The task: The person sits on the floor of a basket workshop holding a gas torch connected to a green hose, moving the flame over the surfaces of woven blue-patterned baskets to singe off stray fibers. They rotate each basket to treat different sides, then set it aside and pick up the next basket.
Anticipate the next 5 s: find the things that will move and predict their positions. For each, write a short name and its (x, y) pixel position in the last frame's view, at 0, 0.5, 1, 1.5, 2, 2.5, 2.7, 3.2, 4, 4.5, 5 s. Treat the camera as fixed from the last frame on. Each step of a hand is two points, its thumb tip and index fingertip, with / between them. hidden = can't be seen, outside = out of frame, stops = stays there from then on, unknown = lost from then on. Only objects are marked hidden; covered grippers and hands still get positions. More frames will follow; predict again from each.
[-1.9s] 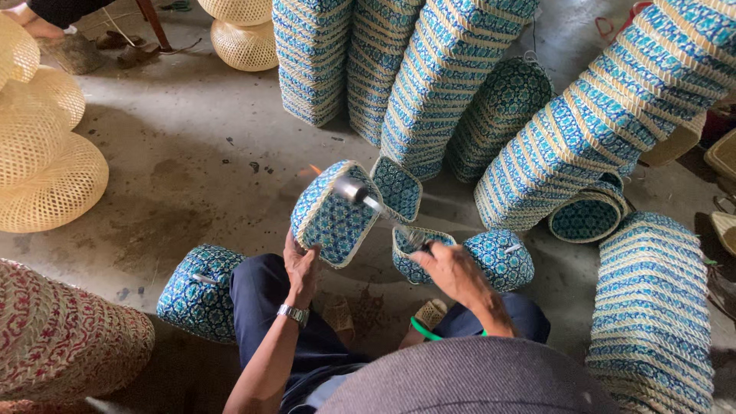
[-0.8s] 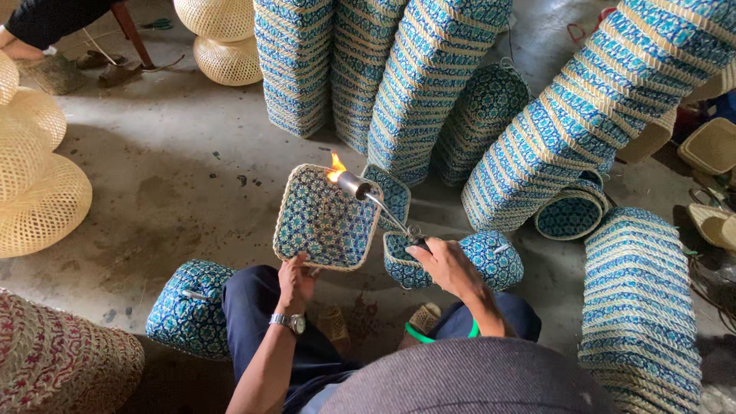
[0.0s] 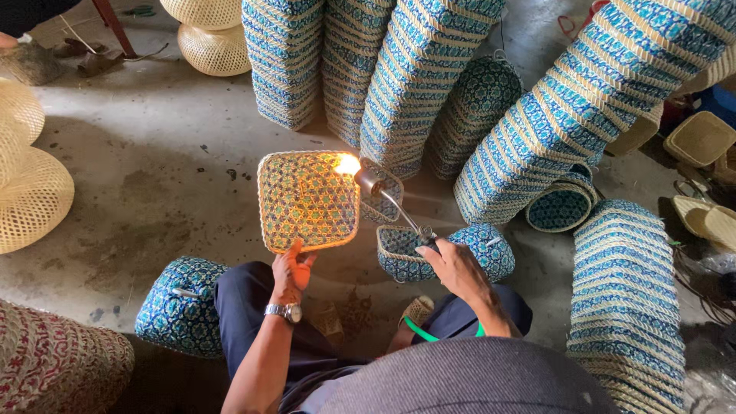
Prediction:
gas torch with green hose: (398, 207) (389, 232) (390, 201) (372, 235) (356, 230) (354, 216) (359, 212) (363, 218) (365, 219) (372, 238) (366, 249)
blue patterned woven basket: (308, 201) (290, 189) (291, 190) (314, 187) (314, 193) (340, 203) (343, 206) (333, 208) (329, 214) (326, 208) (323, 204)
left hand: (299, 237)/(292, 228) (293, 228)/(288, 221) (297, 226)/(291, 230) (303, 229)/(297, 219) (311, 238)/(311, 233) (329, 246)/(329, 250) (333, 250)/(334, 251) (325, 251)/(321, 243) (325, 254)/(309, 252) (316, 250)/(301, 249) (303, 242)/(289, 237)
right hand: (421, 251)/(435, 257) (415, 262)/(431, 267) (413, 242)/(424, 247) (398, 264)/(413, 272) (391, 267)/(403, 283) (385, 254)/(395, 272) (381, 248)/(390, 265) (379, 251)/(387, 268) (374, 249)/(379, 263) (383, 272)/(393, 285) (384, 278)/(398, 292)

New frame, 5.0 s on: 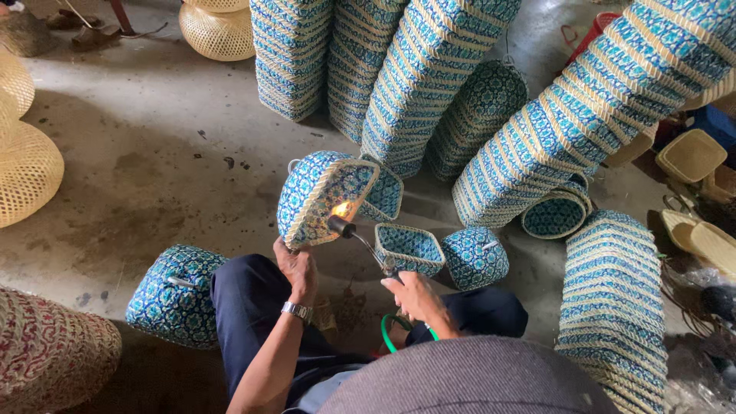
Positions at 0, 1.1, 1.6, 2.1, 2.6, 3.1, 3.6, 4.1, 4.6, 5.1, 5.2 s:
gas torch with green hose: (368, 247) (416, 189) (417, 176) (420, 201) (379, 214) (414, 206) (384, 222) (401, 213) (399, 209) (396, 207) (395, 203)
blue patterned woven basket: (325, 199) (330, 203) (350, 220) (295, 180) (292, 187) (281, 187) (274, 175) (202, 180) (174, 285) (188, 289) (188, 290)
left hand: (304, 237)/(289, 231) (298, 239)/(300, 247) (323, 274)/(308, 255) (297, 225)/(295, 220) (278, 213)/(270, 212) (230, 202)/(242, 204) (257, 201)/(269, 192) (172, 223)/(187, 206) (128, 338)/(147, 310) (135, 337)/(152, 318) (134, 330)/(140, 322)
right hand: (385, 277)/(398, 291) (410, 245)/(421, 253) (404, 223)/(418, 228) (433, 239)/(441, 257) (418, 259)/(421, 268) (443, 244)/(449, 257) (418, 260)/(423, 270) (426, 252)/(436, 268) (422, 251)/(431, 266) (418, 247)/(425, 261) (418, 243)/(426, 259)

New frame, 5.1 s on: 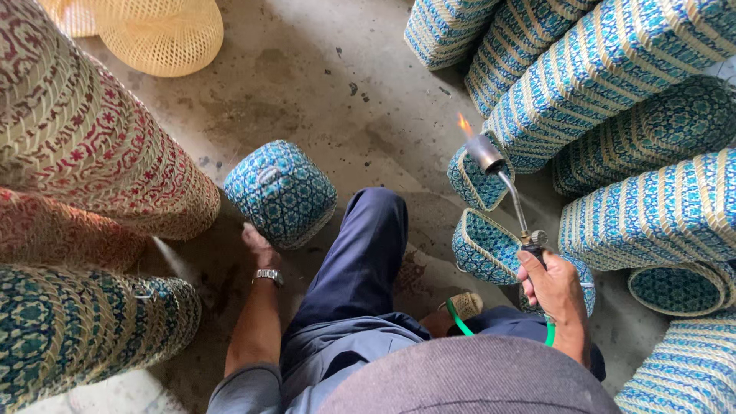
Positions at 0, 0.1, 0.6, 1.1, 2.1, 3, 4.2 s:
gas torch with green hose: (516, 204) (518, 199) (515, 197) (536, 203) (553, 196) (536, 226) (519, 213)
blue patterned woven basket: (486, 246) (486, 246) (486, 246) (486, 246) (492, 242) (433, 138) (428, 134)
left hand: (235, 211)/(251, 202) (236, 206)/(241, 200) (280, 166)/(273, 158) (294, 192)/(268, 157) (482, 235)/(471, 246) (406, 182)/(406, 171) (390, 176)/(381, 146)
right hand: (522, 254)/(521, 271) (523, 250)/(523, 270) (520, 247)/(519, 265) (534, 255)/(531, 274) (550, 248)/(543, 262) (523, 270)/(522, 284) (514, 259)/(512, 274)

